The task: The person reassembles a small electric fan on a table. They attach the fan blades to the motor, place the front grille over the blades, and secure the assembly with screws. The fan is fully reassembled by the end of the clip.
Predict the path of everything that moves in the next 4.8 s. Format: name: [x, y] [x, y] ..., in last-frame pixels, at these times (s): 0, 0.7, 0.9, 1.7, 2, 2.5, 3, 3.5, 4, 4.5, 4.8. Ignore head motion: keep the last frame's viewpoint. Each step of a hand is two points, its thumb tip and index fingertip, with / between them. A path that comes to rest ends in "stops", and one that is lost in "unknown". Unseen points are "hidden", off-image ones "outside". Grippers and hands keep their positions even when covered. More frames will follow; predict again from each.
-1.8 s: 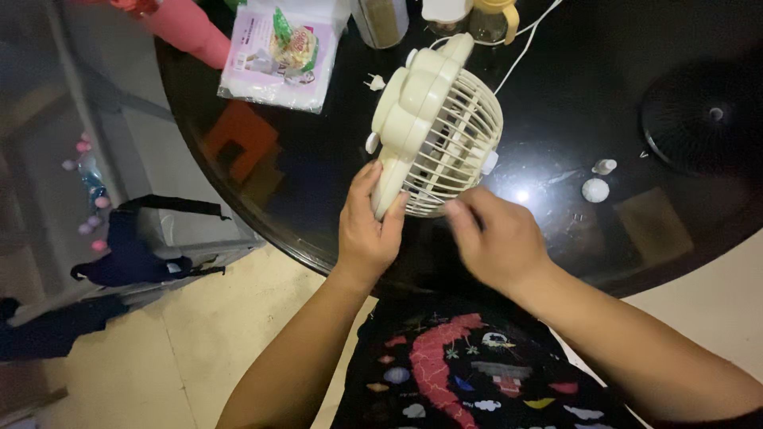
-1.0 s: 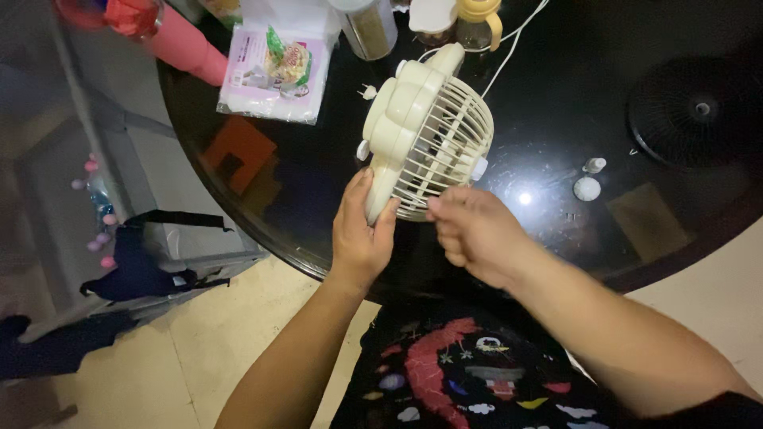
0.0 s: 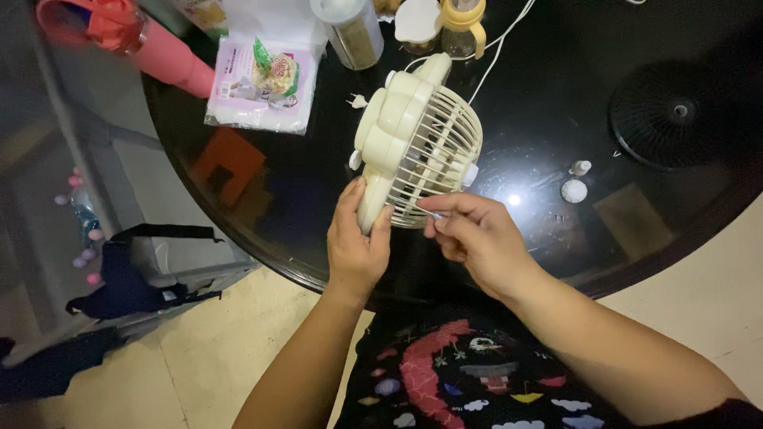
cream electric fan: [415, 144] [416, 142] [417, 146] [419, 146] [421, 149] [419, 148] [421, 155] [413, 158] [403, 165] stops
small blue-handled screwdriver: [438, 217] [432, 220] [432, 220] [433, 223] [431, 223] [431, 224] [508, 165] [502, 144] [500, 145] [487, 144] [485, 144]
left hand: [388, 209]/[360, 183] [386, 213]/[359, 184] [387, 213]/[359, 185] [388, 214]/[361, 186] [390, 215]/[363, 189] [389, 217]/[360, 185] [369, 112]/[340, 62] [443, 77]/[402, 88] [432, 93]/[403, 90] stops
right hand: [439, 218]/[423, 210] [437, 219]/[437, 221] [440, 214]/[440, 219] [435, 211]/[434, 237] [435, 222]/[442, 226] [430, 231]/[435, 226] [514, 173]/[508, 162] [488, 138]/[486, 126] [486, 146]/[483, 128] [484, 149]/[481, 135] [483, 149]/[481, 135]

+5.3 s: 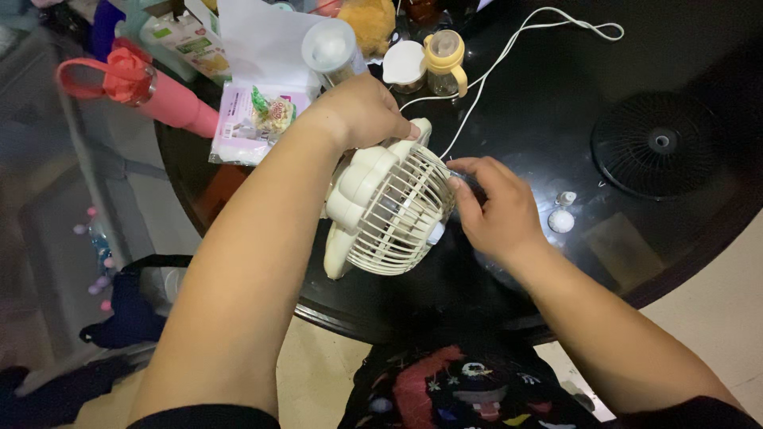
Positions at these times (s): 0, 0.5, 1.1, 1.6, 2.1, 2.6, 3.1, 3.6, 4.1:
right hand: [454, 182]/[452, 169] [450, 186]/[449, 170] [444, 183]/[445, 180] [439, 182]/[443, 179] [443, 176]/[450, 171] [445, 165]/[448, 174] [435, 167]/[437, 176] [432, 169]/[436, 181] [437, 172]/[440, 171]

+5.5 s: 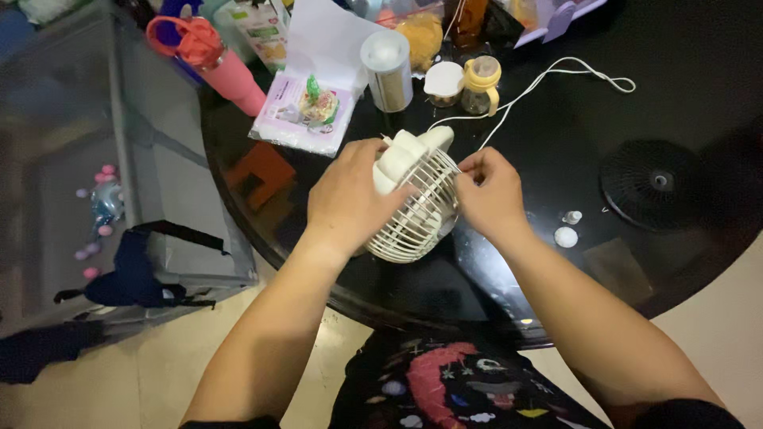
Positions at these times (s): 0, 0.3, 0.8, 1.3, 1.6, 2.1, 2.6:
cream electric fan: [408, 194] [403, 185] [406, 184] [398, 209] [387, 230] [421, 240] [428, 249]
small blue-handled screwdriver: [465, 173] [462, 171] [456, 161] [460, 185] [455, 205] [448, 193] [461, 201]
left hand: [412, 191]/[384, 141] [397, 168]/[373, 132] [401, 167]/[379, 132] [388, 187]/[375, 151] [376, 186]/[365, 155] [390, 186]/[388, 169] [396, 199]/[394, 179]
right hand: [460, 173]/[462, 169] [458, 173]/[468, 169] [464, 157]/[463, 169] [462, 183]/[460, 192] [447, 213]/[457, 201] [445, 181]/[467, 195] [448, 190]/[474, 210]

